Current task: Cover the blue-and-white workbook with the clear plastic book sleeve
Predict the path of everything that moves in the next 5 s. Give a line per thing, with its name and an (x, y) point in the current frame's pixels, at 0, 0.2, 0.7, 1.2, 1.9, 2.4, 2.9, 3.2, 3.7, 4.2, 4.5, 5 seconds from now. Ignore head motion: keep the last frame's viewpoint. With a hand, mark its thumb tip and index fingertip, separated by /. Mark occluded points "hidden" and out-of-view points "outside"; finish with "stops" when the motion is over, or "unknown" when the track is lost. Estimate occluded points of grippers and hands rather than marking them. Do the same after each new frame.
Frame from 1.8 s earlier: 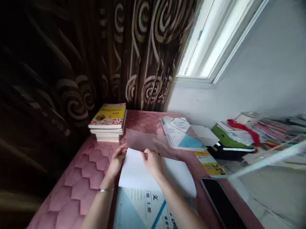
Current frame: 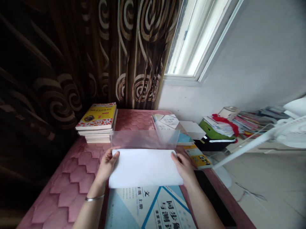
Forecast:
left hand: (120, 152)/(119, 148) (119, 153)/(119, 148) (122, 151)/(120, 149) (120, 151)/(119, 155) (120, 150)/(119, 155) (122, 151)/(120, 151) (119, 150)/(119, 154) stops
right hand: (171, 153)/(173, 160) (170, 152)/(172, 158) (174, 154)/(175, 157) (174, 155)/(176, 160) (173, 155)/(176, 160) (176, 156)/(177, 160) (175, 156)/(177, 160) (174, 155)/(172, 159) (172, 155)/(170, 155) (175, 152)/(173, 155) (175, 154)/(174, 152) unknown

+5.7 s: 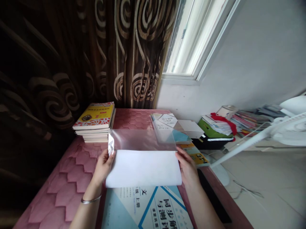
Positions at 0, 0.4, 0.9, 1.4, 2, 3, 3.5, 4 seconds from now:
right hand: (175, 153)/(176, 148) (175, 153)/(176, 150) (176, 155)/(176, 152) (176, 154)/(176, 153) (176, 158)/(176, 160) (174, 155)/(174, 153) stops

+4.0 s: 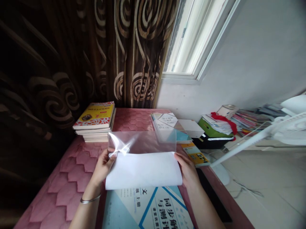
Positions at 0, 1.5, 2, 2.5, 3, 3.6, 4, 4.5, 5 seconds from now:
right hand: (174, 154)/(174, 154) (175, 154)/(178, 154) (173, 153)/(173, 146) (172, 151)/(171, 146) (175, 152)/(177, 154) (172, 151)/(172, 153) (172, 149)/(172, 150) (172, 149)/(173, 148) (173, 149)/(172, 151)

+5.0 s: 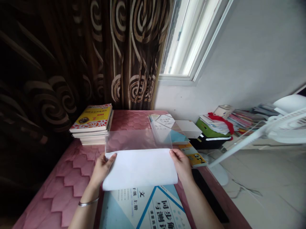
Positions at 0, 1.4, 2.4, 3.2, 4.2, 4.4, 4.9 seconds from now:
clear plastic book sleeve: (138, 140) (139, 141) (136, 148) (136, 152) (137, 147) (138, 137) (140, 135)
right hand: (170, 150)/(169, 152) (165, 153)/(167, 159) (163, 154)/(164, 157) (162, 156)/(164, 161) (162, 156)/(164, 159) (164, 153)/(166, 156) (167, 153)/(168, 156)

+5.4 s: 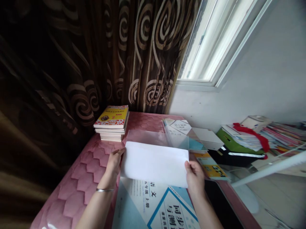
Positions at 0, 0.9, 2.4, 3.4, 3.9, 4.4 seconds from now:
clear plastic book sleeve: (156, 139) (154, 141) (146, 147) (146, 143) (149, 144) (149, 147)
left hand: (127, 148)/(126, 150) (128, 155)/(126, 152) (123, 165)/(128, 145) (124, 168)/(128, 146) (126, 166)/(126, 145) (125, 132)/(126, 129)
right hand: (185, 161)/(186, 166) (183, 159)/(185, 162) (120, 172)/(118, 173) (128, 170)/(124, 168) (186, 165)/(185, 168) (183, 163)/(181, 164)

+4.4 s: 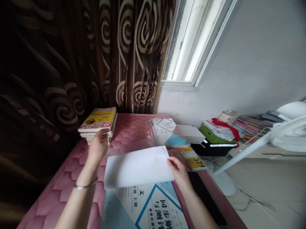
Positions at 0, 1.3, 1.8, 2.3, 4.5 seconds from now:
blue-and-white workbook: (140, 188) (144, 187) (143, 187) (140, 187) (118, 189)
clear plastic book sleeve: (136, 148) (141, 144) (134, 145) (135, 144) (162, 181)
left hand: (111, 135)/(112, 132) (155, 137)/(155, 137) (165, 159)/(166, 160) (167, 166)/(169, 163) (134, 147)/(134, 146)
right hand: (166, 159)/(166, 160) (166, 157)/(164, 159) (167, 159)/(165, 161) (168, 159)/(166, 160) (152, 146)/(155, 149)

